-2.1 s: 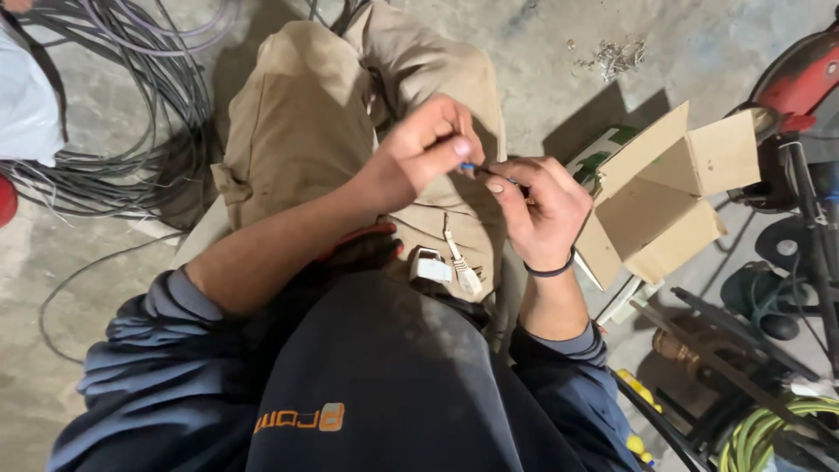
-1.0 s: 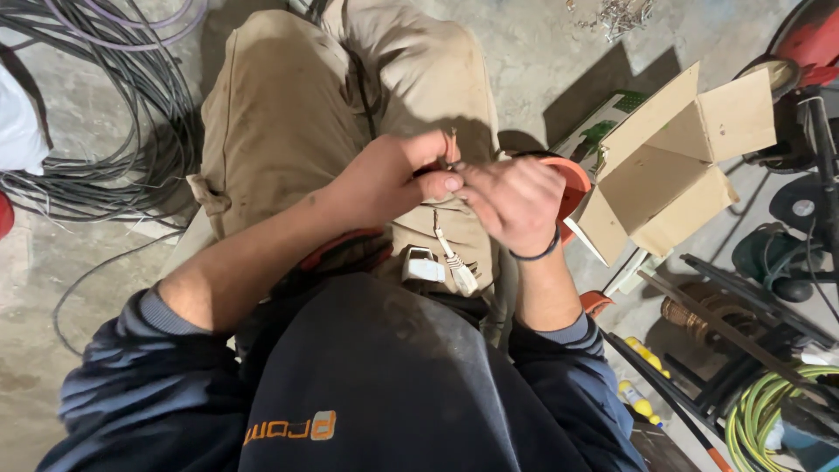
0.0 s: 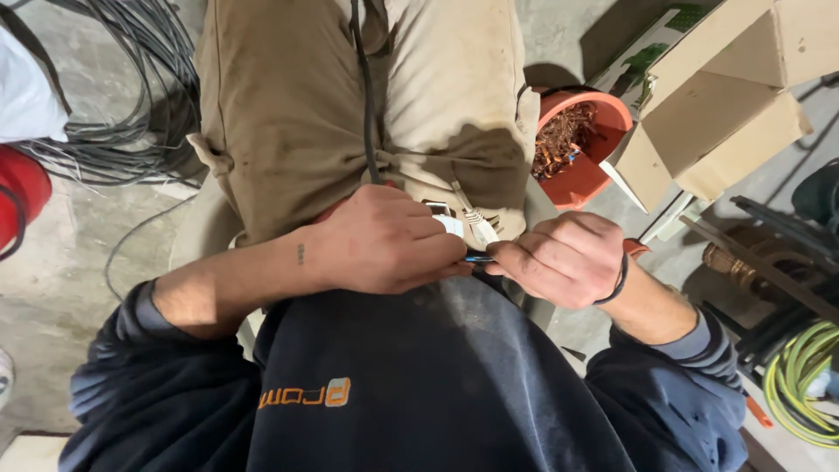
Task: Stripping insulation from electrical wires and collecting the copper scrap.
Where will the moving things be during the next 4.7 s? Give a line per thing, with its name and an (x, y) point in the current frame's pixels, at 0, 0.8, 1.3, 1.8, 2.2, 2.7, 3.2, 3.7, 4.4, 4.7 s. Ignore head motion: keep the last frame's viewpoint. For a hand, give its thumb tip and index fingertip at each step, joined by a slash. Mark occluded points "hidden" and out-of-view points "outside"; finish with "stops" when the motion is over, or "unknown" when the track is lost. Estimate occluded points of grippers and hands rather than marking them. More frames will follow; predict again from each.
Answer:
black cable with blue and brown wires: (372, 168) (378, 204) (389, 239) (383, 229) (377, 226) (381, 249) (377, 218) (372, 175) (278, 154) (293, 128)
piece of black cable sheath: hidden hidden hidden hidden hidden hidden hidden (493, 245) (522, 100) (539, 47)
left hand: (461, 275)/(435, 253) (438, 314)/(424, 297) (441, 339)/(428, 329) (448, 339)/(429, 320) (448, 322)/(425, 304) (450, 352)/(427, 337) (437, 328)/(407, 312) (352, 178)/(388, 156) (246, 90)/(229, 58) (271, 93)/(262, 55)
right hand: (486, 258)/(502, 246) (457, 316)/(470, 324) (467, 351)/(481, 355) (469, 335)/(479, 332) (457, 299)/(460, 314) (462, 342)/(472, 354) (496, 354)/(497, 360) (521, 280)/(504, 257) (513, 114)/(514, 68) (537, 60)/(542, 71)

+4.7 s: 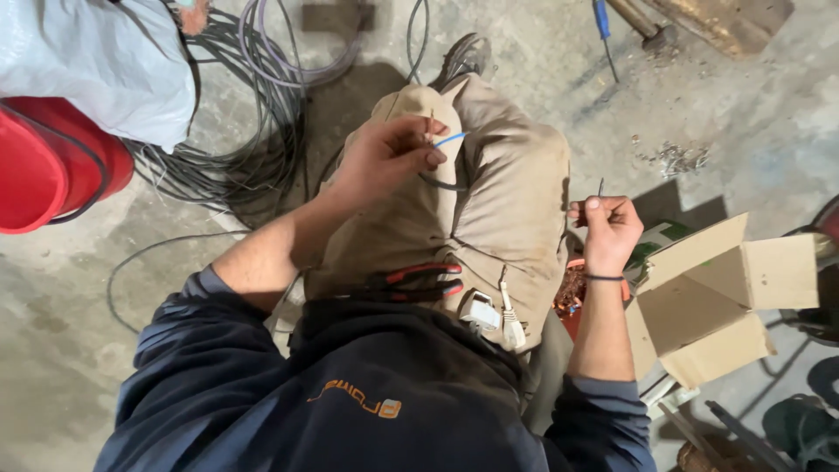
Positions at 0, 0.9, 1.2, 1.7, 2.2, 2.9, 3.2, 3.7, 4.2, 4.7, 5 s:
black cable with blue and brown wires: (435, 181) (428, 173) (421, 172) (522, 146) (588, 169) (543, 203) (553, 204) (553, 200) (552, 200) (514, 218) (514, 218)
left hand: (433, 154)/(439, 131) (431, 185)/(430, 174) (429, 182)/(430, 177) (520, 162)/(524, 161) (584, 183)/(586, 175) (569, 176)/(569, 176) (576, 169)/(561, 176) (572, 183)/(549, 188) (570, 173)/(569, 185) (572, 201)/(613, 165) (573, 93)/(603, 94)
right hand: (598, 198)/(598, 206) outside outside (549, 149)/(542, 130) (620, 187)/(632, 181) (604, 208)/(591, 186) (558, 225)/(564, 203) (669, 206)/(657, 214) (669, 194)/(649, 192) (610, 189)/(610, 168) (580, 141)/(586, 112)

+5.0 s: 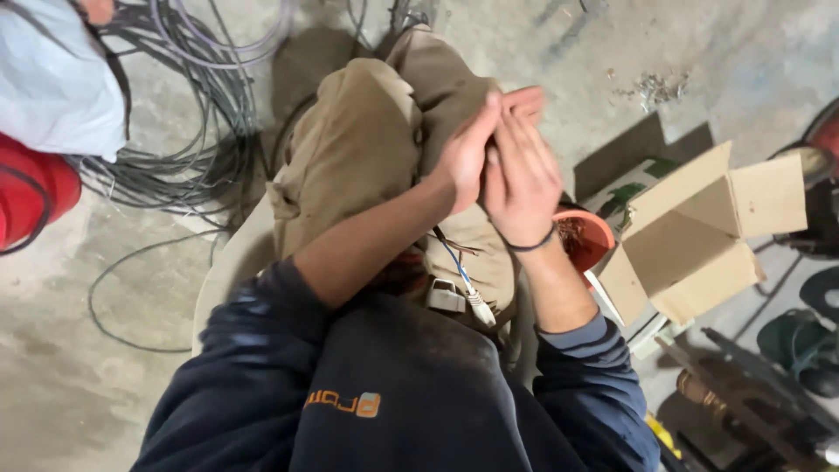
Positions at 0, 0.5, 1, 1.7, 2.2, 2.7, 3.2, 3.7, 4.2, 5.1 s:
black cable with blue and brown wires: (439, 236) (439, 236) (439, 236) (474, 191) (417, 153) (431, 111) (481, 132) (488, 159) (484, 146) (485, 153)
red and black pliers: (404, 271) (404, 271) (404, 271) (404, 271) (358, 264) (401, 286) (544, 135) (532, 152) (535, 167) (510, 163)
left hand: (490, 92)/(526, 83) (483, 109)/(479, 96) (439, 225)/(460, 201) (459, 182)/(474, 169) (436, 148)/(450, 117) (445, 123)/(472, 116) (486, 135)/(487, 134) (482, 168)/(484, 174) (482, 154)/(491, 165) (480, 161)/(493, 154)
right hand: (502, 146)/(502, 115) (516, 94)/(460, 122) (513, 209)/(496, 177) (498, 202)/(490, 196) (381, 270)/(360, 249) (420, 297)/(396, 250) (513, 137)/(526, 111) (498, 149)/(514, 123) (518, 165)/(532, 151) (509, 176)/(517, 142)

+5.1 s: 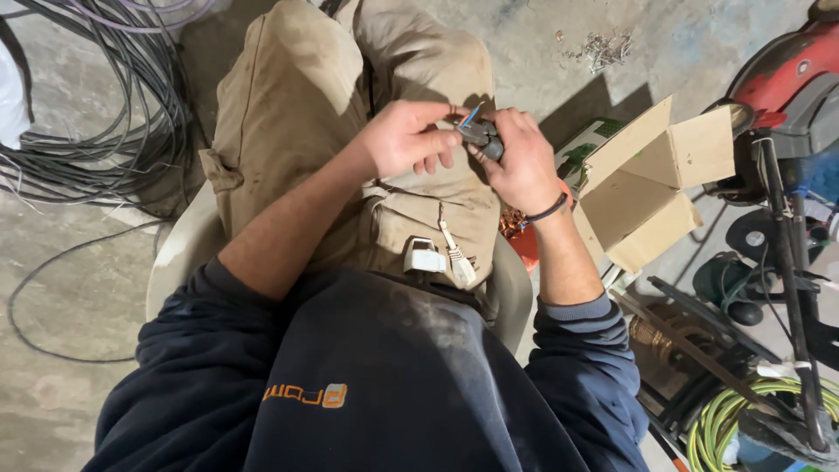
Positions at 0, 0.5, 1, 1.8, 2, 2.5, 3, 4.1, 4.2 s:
black cable with blue and brown wires: (456, 127) (447, 119) (457, 122) (447, 110) (444, 107) (437, 98) (420, 123) (417, 129) (411, 118)
red and black pliers: (482, 136) (477, 133) (478, 135) (469, 131) (464, 123) (459, 112) (462, 121) stops
left hand: (451, 136)/(464, 128) (448, 126)/(455, 121) (448, 132)/(457, 138) (478, 104)/(461, 99) (472, 93)/(457, 99) (446, 98)/(452, 91) (443, 96)/(449, 110) (435, 93)/(442, 110) (422, 80)/(431, 88)
right hand: (481, 151)/(487, 114) (456, 141)/(473, 119) (456, 145)/(474, 126) (449, 123)/(464, 104) (446, 110)/(459, 93) (445, 115)/(467, 101) (466, 131)/(471, 103) (440, 136)/(462, 117) (441, 136)/(462, 119)

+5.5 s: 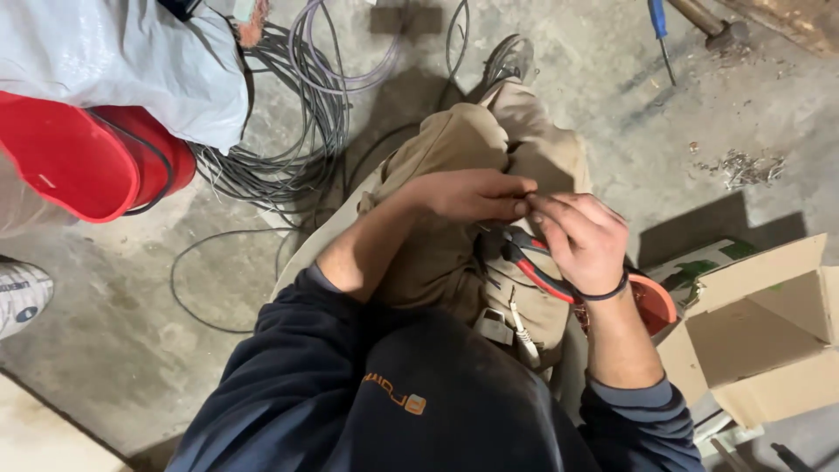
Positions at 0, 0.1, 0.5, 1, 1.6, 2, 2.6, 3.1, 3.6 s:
red and black pliers: (522, 256) (522, 256) (522, 256) (522, 256) (522, 256) (545, 285) (555, 276) (562, 268) (586, 174)
small wire end pieces: (528, 199) (527, 205) (523, 229) (520, 221) (507, 154) (435, 1) hidden hidden hidden
left hand: (525, 210)/(521, 214) (522, 219)/(514, 225) (520, 254)/(498, 281) (512, 241)/(488, 266) (500, 151)/(501, 148) (438, 18)/(429, 17) unknown
right hand: (544, 216)/(544, 198) (542, 217)/(539, 207) (532, 247)/(534, 232) (532, 241)/(532, 229) (545, 199)/(551, 162) (533, 286)/(547, 248) (513, 333)/(526, 309) (540, 284)/(573, 254) (569, 194)/(599, 166)

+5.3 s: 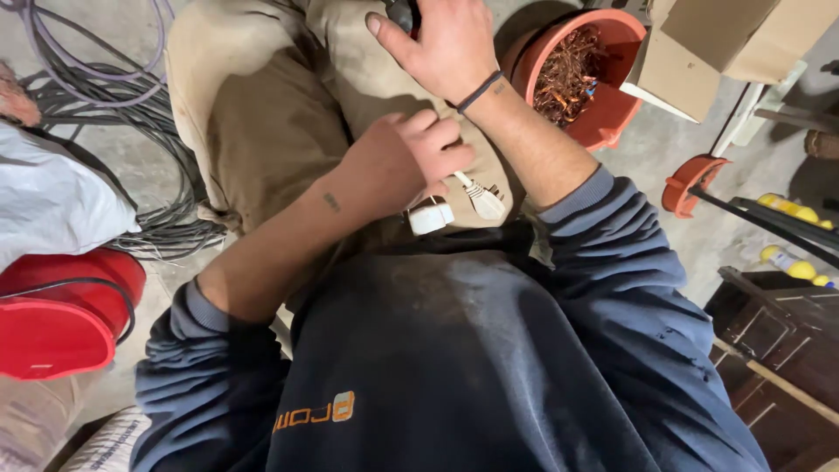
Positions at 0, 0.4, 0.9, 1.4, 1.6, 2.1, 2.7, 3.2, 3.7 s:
red and black pliers: hidden (426, 11) (449, 111) (487, 144) (487, 144) (463, 142) (442, 153) (460, 97) (432, 102)
white plug with short cord: (481, 199) (455, 146) (399, 62) (446, 130) (449, 115) (504, 24) (522, 47) (549, 81) (420, 184)
left hand: (443, 197)/(448, 167) (391, 142)/(395, 128) (346, 105)/(349, 90) (437, 121)/(479, 97) (476, 70)/(508, 49) (446, 104)/(465, 89) (395, 91)/(428, 97) (376, 177)/(401, 133) (386, 206)/(387, 183)

